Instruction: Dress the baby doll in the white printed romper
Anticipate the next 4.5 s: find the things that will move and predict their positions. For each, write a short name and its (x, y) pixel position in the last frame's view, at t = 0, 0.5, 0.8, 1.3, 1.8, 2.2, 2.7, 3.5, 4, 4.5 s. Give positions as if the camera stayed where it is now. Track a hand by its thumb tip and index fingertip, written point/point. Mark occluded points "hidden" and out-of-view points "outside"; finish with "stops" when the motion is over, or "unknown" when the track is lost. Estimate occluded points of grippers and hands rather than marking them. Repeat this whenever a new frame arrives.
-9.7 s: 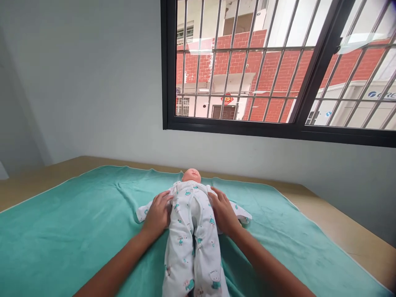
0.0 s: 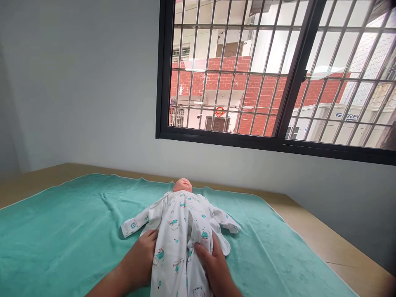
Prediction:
white printed romper: (183, 231) (183, 232) (184, 233) (183, 234) (181, 230) (174, 229) (179, 224) (184, 223) (185, 226) (183, 228)
left hand: (168, 254)/(167, 255) (163, 268)/(160, 276) (159, 238)/(153, 253) (150, 227)/(144, 224) (149, 225)/(147, 230) (161, 226)/(165, 222) (167, 200)/(163, 198) (188, 190)/(187, 192) (185, 207)/(185, 209) (180, 202)/(182, 205)
right hand: (197, 243)/(200, 226) (198, 243)/(198, 227) (208, 233)/(203, 246) (219, 237)/(226, 243) (202, 215)/(203, 221) (180, 239)/(178, 243) (191, 200)/(191, 201) (189, 196)/(189, 197) (191, 205)/(188, 200) (183, 222)/(190, 223)

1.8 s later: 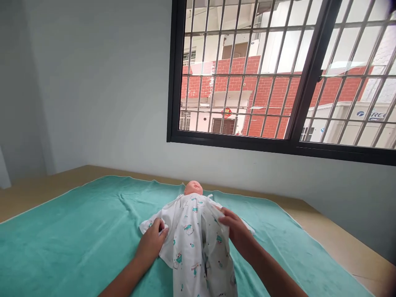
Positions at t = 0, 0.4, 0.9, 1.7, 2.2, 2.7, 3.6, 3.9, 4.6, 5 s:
left hand: (165, 226)/(163, 230) (178, 227)/(181, 224) (182, 203)/(178, 201) (203, 194)/(201, 195) (199, 210)/(199, 212) (195, 206)/(197, 208) (208, 214)/(203, 217) (207, 214)/(203, 215) (205, 216)/(202, 213) (204, 216)/(202, 213)
right hand: (218, 219)/(219, 224) (196, 241)/(195, 245) (205, 203)/(204, 204) (202, 199)/(202, 201) (204, 208)/(201, 203) (198, 225)/(205, 226) (205, 213)/(210, 219) (204, 213)/(212, 220) (202, 221)/(204, 219) (199, 221)/(204, 220)

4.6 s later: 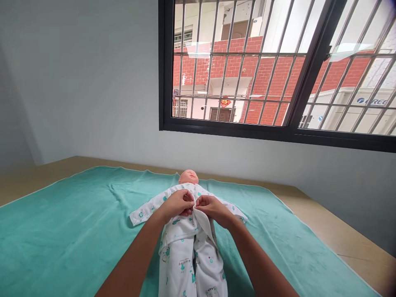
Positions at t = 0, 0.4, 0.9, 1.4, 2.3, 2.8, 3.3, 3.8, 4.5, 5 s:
left hand: (197, 205)/(194, 202) (196, 205)/(194, 202) (190, 204)/(190, 200) (197, 202)/(190, 198) (190, 189)/(190, 196) (187, 185)/(188, 188) (189, 187)/(188, 191) stops
right hand: (194, 209)/(196, 208) (191, 209)/(197, 209) (192, 210)/(197, 209) (192, 210)/(195, 211) (197, 190)/(198, 197) (192, 193)/(197, 199) (192, 197)/(198, 201) (194, 185)/(197, 189) (191, 192)/(194, 194) (190, 192)/(192, 194)

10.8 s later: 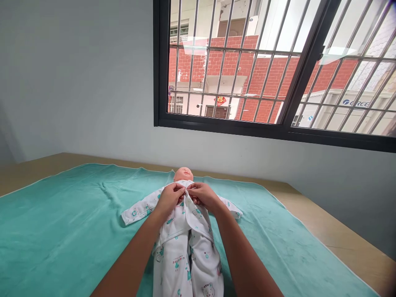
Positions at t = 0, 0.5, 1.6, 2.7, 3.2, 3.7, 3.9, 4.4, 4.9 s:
left hand: (188, 188)/(186, 191) (187, 189)/(185, 190) (185, 190)/(182, 183) unknown

